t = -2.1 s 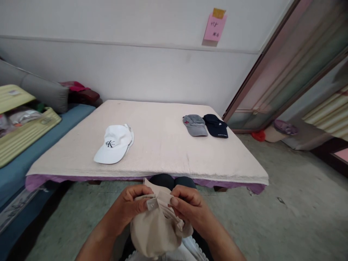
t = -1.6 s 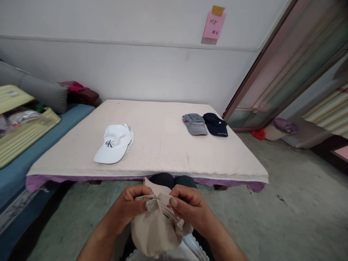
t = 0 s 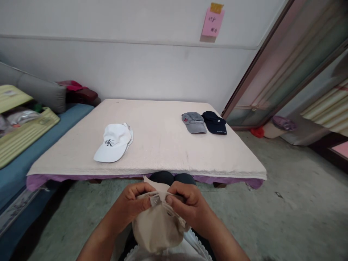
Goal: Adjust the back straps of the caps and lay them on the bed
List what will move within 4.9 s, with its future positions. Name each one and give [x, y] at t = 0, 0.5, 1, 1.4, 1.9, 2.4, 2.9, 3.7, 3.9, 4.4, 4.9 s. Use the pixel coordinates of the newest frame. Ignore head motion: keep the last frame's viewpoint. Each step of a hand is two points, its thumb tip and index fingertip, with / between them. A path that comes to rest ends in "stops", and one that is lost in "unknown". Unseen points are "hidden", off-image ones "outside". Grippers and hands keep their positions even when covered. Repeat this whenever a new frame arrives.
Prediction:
left hand: [156, 199]/[156, 199] [158, 198]/[156, 199] [157, 197]/[156, 198] [158, 198]/[156, 202] [159, 199]/[160, 203] [160, 199]/[159, 204] [161, 197]/[160, 204] [162, 198]/[161, 205] [163, 199]/[162, 205] [164, 202]/[165, 206] [165, 203]/[165, 209]
right hand: [168, 198]/[172, 208] [167, 198]/[171, 208] [167, 200]/[171, 209] [166, 202]/[168, 209] [166, 202]/[168, 209] [167, 199]/[168, 206] [166, 197]/[168, 202] [166, 198]/[166, 199] [166, 198]/[166, 199] [168, 201]/[163, 194] [170, 200]/[172, 203]

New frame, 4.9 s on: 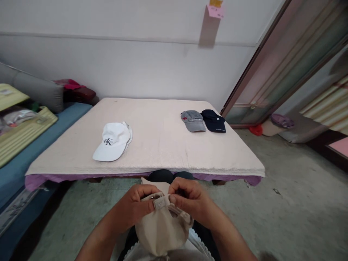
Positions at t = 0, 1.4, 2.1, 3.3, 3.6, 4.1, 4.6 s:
left hand: [164, 200]/[164, 206] [159, 199]/[158, 201] [158, 198]/[153, 202] [159, 201]/[153, 205] [161, 201]/[154, 205] [162, 199]/[154, 206] [160, 198]/[150, 204]
right hand: [169, 197]/[172, 200] [167, 204]/[164, 198] [170, 198]/[175, 201] [165, 196]/[170, 198] [164, 197]/[169, 199] [163, 198]/[167, 200] [168, 192]/[173, 196]

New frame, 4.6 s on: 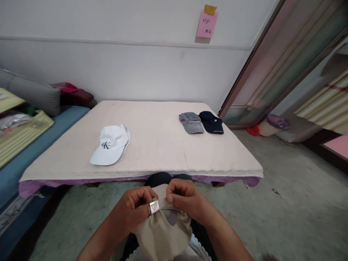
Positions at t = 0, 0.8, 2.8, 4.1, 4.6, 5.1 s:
right hand: [166, 197]/[171, 201] [162, 210]/[162, 202] [166, 198]/[168, 201] [164, 208]/[163, 202] [163, 212]/[160, 205] [160, 221]/[162, 212]

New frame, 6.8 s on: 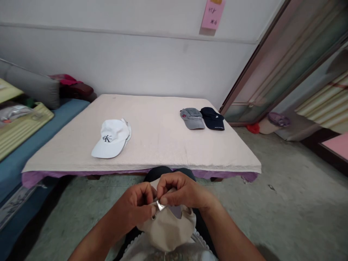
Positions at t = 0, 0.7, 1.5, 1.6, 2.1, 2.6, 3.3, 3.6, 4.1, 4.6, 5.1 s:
beige cap: [167, 223] [164, 218] [164, 217] [164, 217] [163, 216] [161, 215] [160, 221] [157, 221] [147, 210] [136, 185] [155, 173]
left hand: [160, 208]/[148, 206] [158, 197]/[146, 197] [158, 203]/[158, 190] [158, 202]/[159, 190] [156, 202]/[157, 190] [153, 194]/[153, 186] [149, 204]/[152, 191] [146, 199]/[151, 189] [130, 172]/[133, 177] [104, 147]/[118, 147] [131, 155]/[140, 154]
right hand: [161, 203]/[160, 198] [161, 189]/[160, 188] [160, 196]/[157, 188] [159, 204]/[155, 193] [160, 202]/[156, 192] [161, 191]/[156, 185] [157, 202]/[157, 204] [156, 197]/[157, 200] [165, 176]/[162, 181] [179, 198]/[165, 180] [184, 169]/[179, 165]

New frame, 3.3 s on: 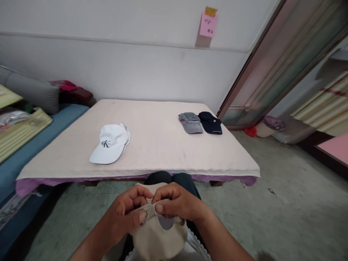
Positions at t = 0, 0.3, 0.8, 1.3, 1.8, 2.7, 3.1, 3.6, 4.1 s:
beige cap: [159, 230] [156, 230] [145, 218] [135, 192] [153, 179] [147, 185] [154, 175] [169, 132] [173, 121]
left hand: [148, 212]/[151, 198] [145, 207]/[149, 196] [129, 179]/[132, 183] [103, 154]/[117, 153] [130, 161]/[139, 159] [124, 157]/[131, 156] [129, 155]/[138, 159] [145, 154]/[146, 156] [147, 156]/[146, 158]
right hand: [156, 209]/[156, 211] [155, 204]/[156, 207] [164, 183]/[161, 187] [178, 205]/[164, 185] [183, 174]/[178, 170] [184, 191]/[173, 182] [188, 177]/[178, 171] [188, 139]/[187, 136] [183, 124]/[182, 124]

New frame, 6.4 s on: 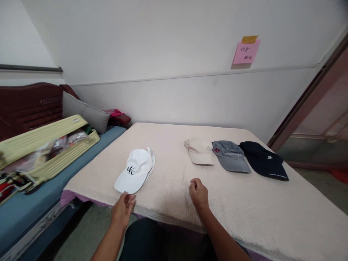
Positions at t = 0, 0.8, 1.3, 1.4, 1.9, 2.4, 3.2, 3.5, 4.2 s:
white cap with black logo: [134, 170] [150, 163] [163, 156] [167, 155] [191, 169] [197, 188] [197, 212] [194, 212] [194, 217]
right hand: [193, 184]/[191, 183] [194, 183]/[191, 182] [195, 185]/[192, 183] [195, 184]/[193, 182] [217, 171]/[202, 167] [215, 182]/[209, 173] [215, 185]/[213, 183] [209, 180]/[212, 187] [205, 181]/[205, 187]

